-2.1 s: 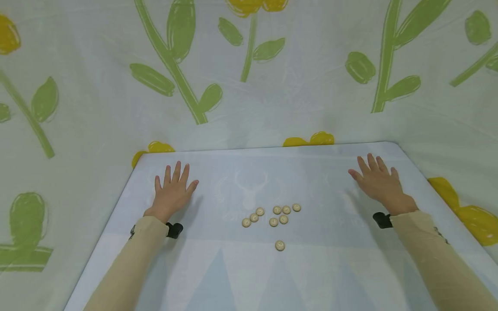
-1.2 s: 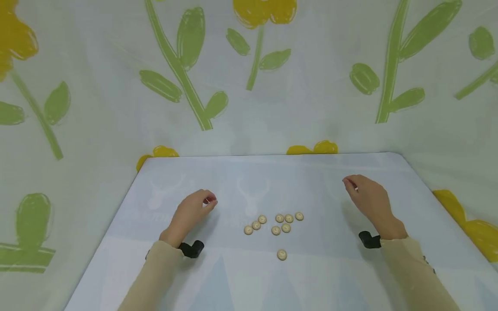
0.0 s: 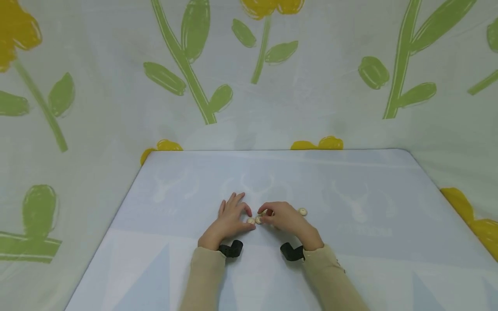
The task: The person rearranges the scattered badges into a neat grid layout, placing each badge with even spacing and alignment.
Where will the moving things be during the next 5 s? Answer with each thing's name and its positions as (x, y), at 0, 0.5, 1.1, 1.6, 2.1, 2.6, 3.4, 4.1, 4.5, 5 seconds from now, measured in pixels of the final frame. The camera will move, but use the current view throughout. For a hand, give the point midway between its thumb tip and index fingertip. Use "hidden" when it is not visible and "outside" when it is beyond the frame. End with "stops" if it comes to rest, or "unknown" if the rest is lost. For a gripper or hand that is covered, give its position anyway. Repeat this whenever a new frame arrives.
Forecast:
round beige badge: (258, 219) (260, 219) (260, 220) (258, 212) (260, 205) (257, 199) (254, 200) (253, 205) stops
right hand: (259, 219) (258, 221) (257, 222) (254, 214) (259, 204) (256, 199) (253, 199) (251, 204) stops

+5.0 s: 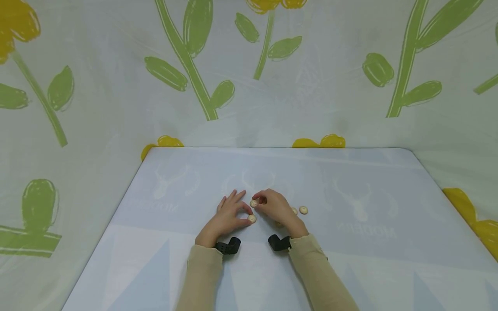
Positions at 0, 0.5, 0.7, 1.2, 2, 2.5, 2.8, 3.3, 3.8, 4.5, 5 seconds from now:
round beige badge: (266, 211) (266, 211) (266, 211) (266, 211) (266, 211) (266, 211) (266, 210) (267, 210) (266, 208) (267, 205) (265, 198)
right hand: (253, 204) (253, 204) (253, 204) (254, 200) (259, 203) (260, 209) (262, 210) (263, 212) (263, 208) (264, 203) (265, 196)

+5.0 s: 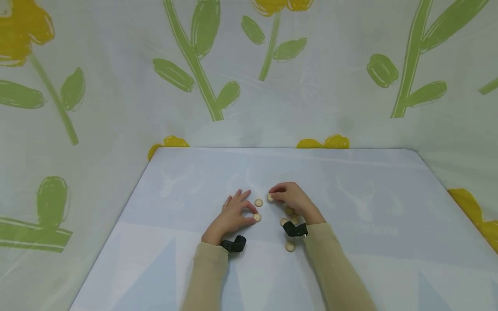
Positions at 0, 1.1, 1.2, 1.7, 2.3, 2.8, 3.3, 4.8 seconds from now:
round beige badge: (270, 198) (261, 188) stops
right hand: (270, 195) (259, 187) stops

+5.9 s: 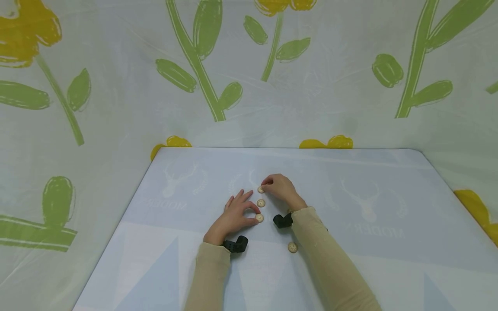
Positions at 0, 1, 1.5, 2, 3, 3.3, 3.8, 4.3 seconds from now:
right hand: (261, 188) (277, 185) (293, 192) (306, 202) (310, 211) stops

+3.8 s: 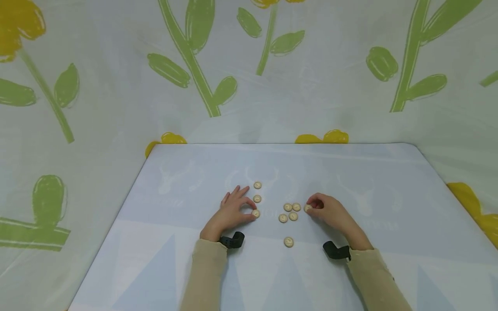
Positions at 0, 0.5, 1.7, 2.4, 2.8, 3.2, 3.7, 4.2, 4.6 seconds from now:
round beige badge: (307, 208) (307, 208) (304, 203) (295, 194) (290, 193) (287, 191) (281, 189) (277, 187) (275, 187)
right hand: (307, 209) (305, 208) (304, 203) (295, 194) (290, 193) (286, 190) (279, 188) (276, 186) (274, 186)

